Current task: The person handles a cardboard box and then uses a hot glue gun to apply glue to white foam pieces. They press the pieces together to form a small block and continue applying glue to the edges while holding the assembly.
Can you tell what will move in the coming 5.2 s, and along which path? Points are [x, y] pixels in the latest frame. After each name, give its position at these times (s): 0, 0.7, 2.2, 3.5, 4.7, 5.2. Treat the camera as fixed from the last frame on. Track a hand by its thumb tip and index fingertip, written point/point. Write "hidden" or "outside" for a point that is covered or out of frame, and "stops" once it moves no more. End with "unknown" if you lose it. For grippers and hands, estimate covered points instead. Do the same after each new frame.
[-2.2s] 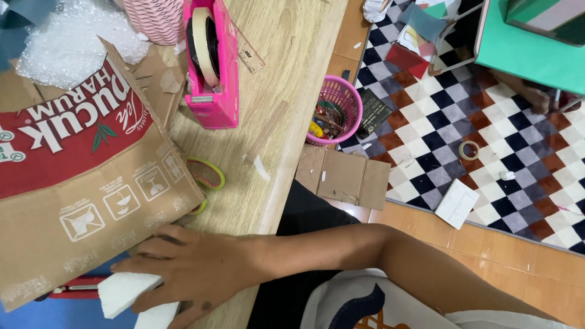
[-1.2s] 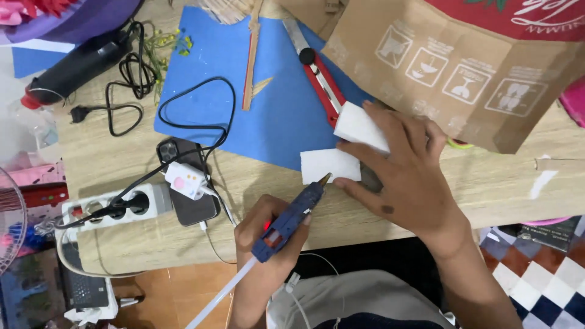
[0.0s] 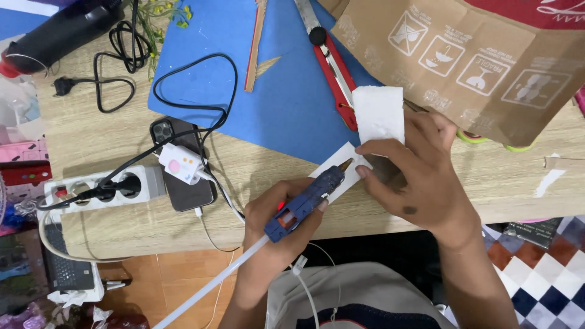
blue hot glue gun: [304, 203] [307, 205] [303, 204] [297, 201] [269, 182] [273, 172]
white foam piece: [379, 114] [374, 129] [389, 109] hidden [330, 153] [333, 153]
white foam piece: [340, 172] [339, 171] [334, 172] [354, 249] [321, 166] [326, 166]
left hand: [321, 204]/[317, 194] [321, 209]/[320, 194] [321, 208]/[307, 206] [318, 203]/[297, 209] [290, 187]/[287, 155] [292, 178]/[292, 169]
right hand: [360, 163]/[361, 154] [357, 152]/[364, 164] [386, 145]/[371, 146] [350, 259]/[356, 237] [327, 171]/[310, 152] [330, 174]/[312, 152]

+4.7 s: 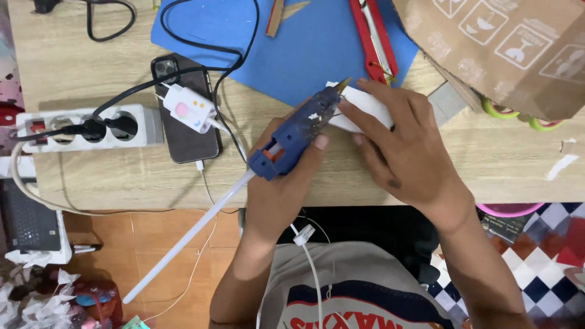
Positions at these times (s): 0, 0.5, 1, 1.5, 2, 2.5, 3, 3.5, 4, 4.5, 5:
blue hot glue gun: [295, 133] [298, 123] [300, 117] [317, 104] [319, 105] [319, 106] [317, 105] [316, 105] [303, 115] [311, 114] [317, 114]
left hand: [321, 138]/[317, 106] [322, 131]/[319, 123] [327, 126]/[318, 127] [337, 115]/[313, 123] [338, 113]/[317, 124] [337, 114]/[317, 126] [335, 113]/[317, 124] [340, 112]/[317, 121] [327, 118]/[303, 131] [333, 117]/[312, 125] [338, 117]/[324, 96]
right hand: [354, 130]/[342, 105] [355, 135]/[343, 107] [356, 132]/[358, 87] [357, 137]/[372, 86] [360, 138]/[389, 83] [365, 137]/[390, 89] [367, 139]/[390, 88] [364, 136]/[385, 88] [365, 134]/[375, 97] stops

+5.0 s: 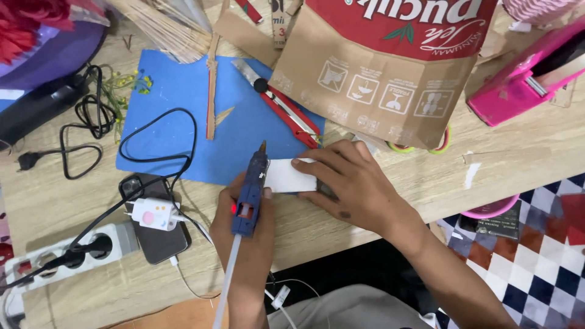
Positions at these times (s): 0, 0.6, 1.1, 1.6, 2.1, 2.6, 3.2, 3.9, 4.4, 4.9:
blue hot glue gun: [250, 193] [202, 205] [227, 204] [261, 217] [266, 220] [260, 266] [271, 264] [270, 264] stops
white foam piece: [291, 175] [294, 180] [298, 189] [326, 198] [326, 199] [336, 180] stops
white foam piece: hidden [291, 177] [292, 176] [323, 187] [326, 195] [331, 186] stops
left hand: [266, 192]/[254, 177] [238, 200]/[247, 192] [275, 203]/[250, 192] [302, 215]/[277, 205] [300, 215]/[276, 223] [279, 281]/[267, 259] [286, 263]/[274, 263] [282, 263]/[267, 274] [285, 268]/[274, 263] [278, 271]/[273, 265]
right hand: [300, 193]/[297, 166] [305, 200]/[311, 170] [325, 221]/[317, 182] [323, 212]/[319, 176] [318, 202]/[320, 181] [331, 183]/[335, 174] [330, 187]/[332, 180] stops

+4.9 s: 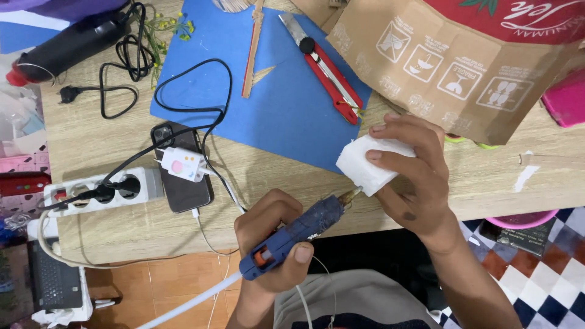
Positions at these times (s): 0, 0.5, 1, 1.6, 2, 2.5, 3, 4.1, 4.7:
blue hot glue gun: [293, 236] [294, 230] [296, 229] [297, 225] [293, 226] [288, 211] [286, 182] [272, 154] [280, 158]
white foam piece: [374, 163] [374, 163] [375, 162] [373, 157] [372, 158] [383, 185] [357, 208] [345, 218] [341, 214]
white foam piece: [367, 168] [368, 168] [368, 168] [368, 162] [368, 162] [382, 178] [356, 196] [343, 211] [337, 205]
left hand: [309, 243]/[297, 236] [310, 232]/[295, 239] [314, 230]/[293, 240] [309, 231]/[294, 237] [306, 232]/[292, 238] [294, 222]/[300, 222] [271, 187]/[283, 207] [249, 151]/[290, 174] [269, 154]/[300, 160]
right hand: [365, 165]/[373, 156] [367, 166]/[372, 156] [365, 166]/[373, 157] [369, 162]/[373, 150] [372, 162]/[373, 151] [380, 201]/[382, 164] [360, 216]/[352, 196] [344, 225]/[330, 204] [347, 221]/[328, 202]

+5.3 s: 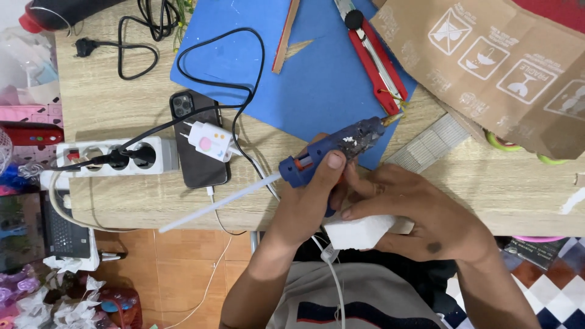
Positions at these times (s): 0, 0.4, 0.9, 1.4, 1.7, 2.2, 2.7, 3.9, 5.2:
blue hot glue gun: [334, 150] [317, 145] [316, 152] [331, 156] [332, 157] [336, 161] [339, 160] stops
white foam piece: [360, 231] [374, 221] [377, 217] [375, 220] [374, 219] [375, 220] [377, 219] [390, 219] [381, 207]
white foam piece: [359, 225] [372, 214] [375, 209] [373, 211] [372, 211] [373, 212] [375, 210] [389, 211] [381, 199]
left hand: [339, 153]/[342, 172] [309, 146]/[341, 159] [307, 147]/[326, 182] [331, 156]/[330, 189] [328, 157]/[335, 186] [338, 160]/[342, 190] [340, 159]/[332, 187] [356, 172]/[341, 161] [359, 171]/[344, 160]
right hand: [372, 241]/[347, 215] [373, 227]/[364, 201] [379, 226]/[369, 199] [377, 225]/[364, 199] [377, 222]/[365, 199] [375, 223]/[363, 201] [381, 226]/[367, 200] [387, 231]/[383, 198] [371, 218]/[367, 193]

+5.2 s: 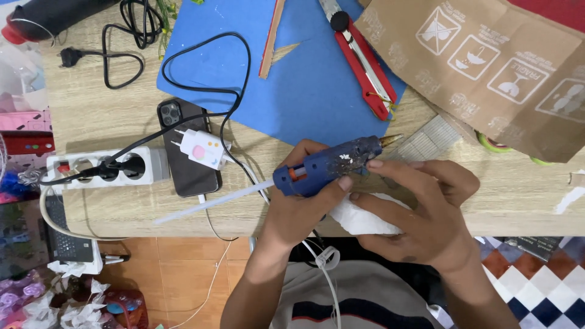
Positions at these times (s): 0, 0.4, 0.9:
right hand: [359, 227]/[356, 200] [365, 246]/[353, 202] [360, 252]/[352, 206]

